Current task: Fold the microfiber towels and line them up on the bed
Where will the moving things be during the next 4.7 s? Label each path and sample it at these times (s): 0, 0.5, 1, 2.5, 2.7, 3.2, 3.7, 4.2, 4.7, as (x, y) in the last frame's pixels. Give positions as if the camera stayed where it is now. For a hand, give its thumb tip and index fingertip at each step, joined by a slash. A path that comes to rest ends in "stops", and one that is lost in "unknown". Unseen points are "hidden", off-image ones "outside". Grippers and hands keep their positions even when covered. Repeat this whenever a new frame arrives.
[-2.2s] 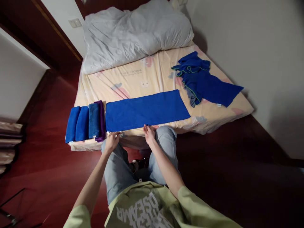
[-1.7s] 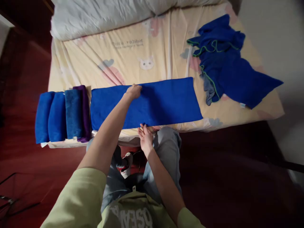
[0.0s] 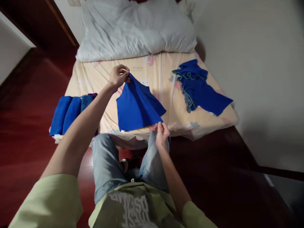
blue microfiber towel: (138, 106) (136, 94) (120, 89) (111, 67) (115, 89) (127, 113) (128, 114) stops
left hand: (131, 72)/(129, 70) (81, 48)/(77, 45) (55, 41)/(50, 40) (46, 44)/(54, 43) (81, 94)/(83, 89) (111, 128)/(111, 127) (108, 131)/(110, 131) (110, 137)/(109, 137) (115, 117)/(110, 122)

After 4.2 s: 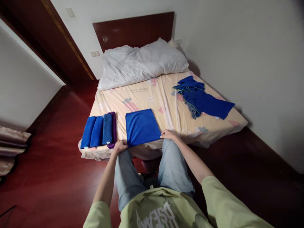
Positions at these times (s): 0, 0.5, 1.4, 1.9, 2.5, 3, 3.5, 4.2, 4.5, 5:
blue microfiber towel: (142, 127) (142, 127) (143, 126) (143, 126) (143, 122) stops
left hand: (127, 146)/(127, 146) (131, 128)/(127, 133) (126, 113)/(126, 113) (129, 115)/(128, 113) (128, 110)/(126, 110) (142, 114)/(141, 110) (137, 113)/(134, 109) (140, 131)/(139, 125) (139, 137)/(138, 130) (128, 144)/(129, 140)
right hand: (161, 137)/(162, 138) (154, 123)/(158, 126) (151, 108)/(152, 109) (150, 109)/(152, 109) (148, 104)/(150, 104) (141, 112)/(140, 110) (146, 109)/(146, 105) (152, 126)/(150, 120) (154, 132)/(153, 124) (161, 134)/(158, 131)

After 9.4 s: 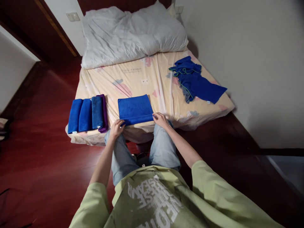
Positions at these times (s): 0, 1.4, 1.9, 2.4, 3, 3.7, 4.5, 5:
left hand: (124, 124)/(125, 121) (120, 126)/(124, 120) (120, 127)/(124, 122) (120, 121)/(120, 119) (120, 122)/(120, 120) (122, 123)/(123, 120) (120, 123)/(121, 118) (119, 120)/(119, 118)

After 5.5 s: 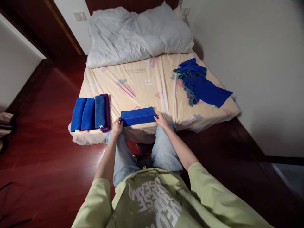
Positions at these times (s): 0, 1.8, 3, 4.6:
blue microfiber towel: (138, 117) (138, 117) (138, 115) (92, 112)
left hand: (122, 121)/(122, 118) (120, 118)/(119, 117) (122, 122)/(126, 118) (124, 142)/(121, 132)
right hand: (154, 117)/(154, 113) (154, 114)/(154, 112) (153, 113)/(151, 112) (192, 110)/(192, 106)

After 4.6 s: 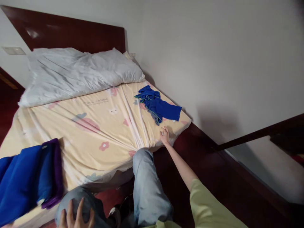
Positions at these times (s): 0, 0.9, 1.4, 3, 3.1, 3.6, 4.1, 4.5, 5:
blue microfiber towel: (167, 110) (166, 108) (136, 148) (138, 227) outside outside outside outside outside
right hand: (161, 132)/(160, 128) (159, 112)/(159, 106) (129, 171)/(124, 171) (168, 177)/(165, 172) (167, 177)/(165, 172) outside/(158, 219) (171, 202)/(171, 197) (163, 200)/(166, 201) (168, 204)/(169, 204)

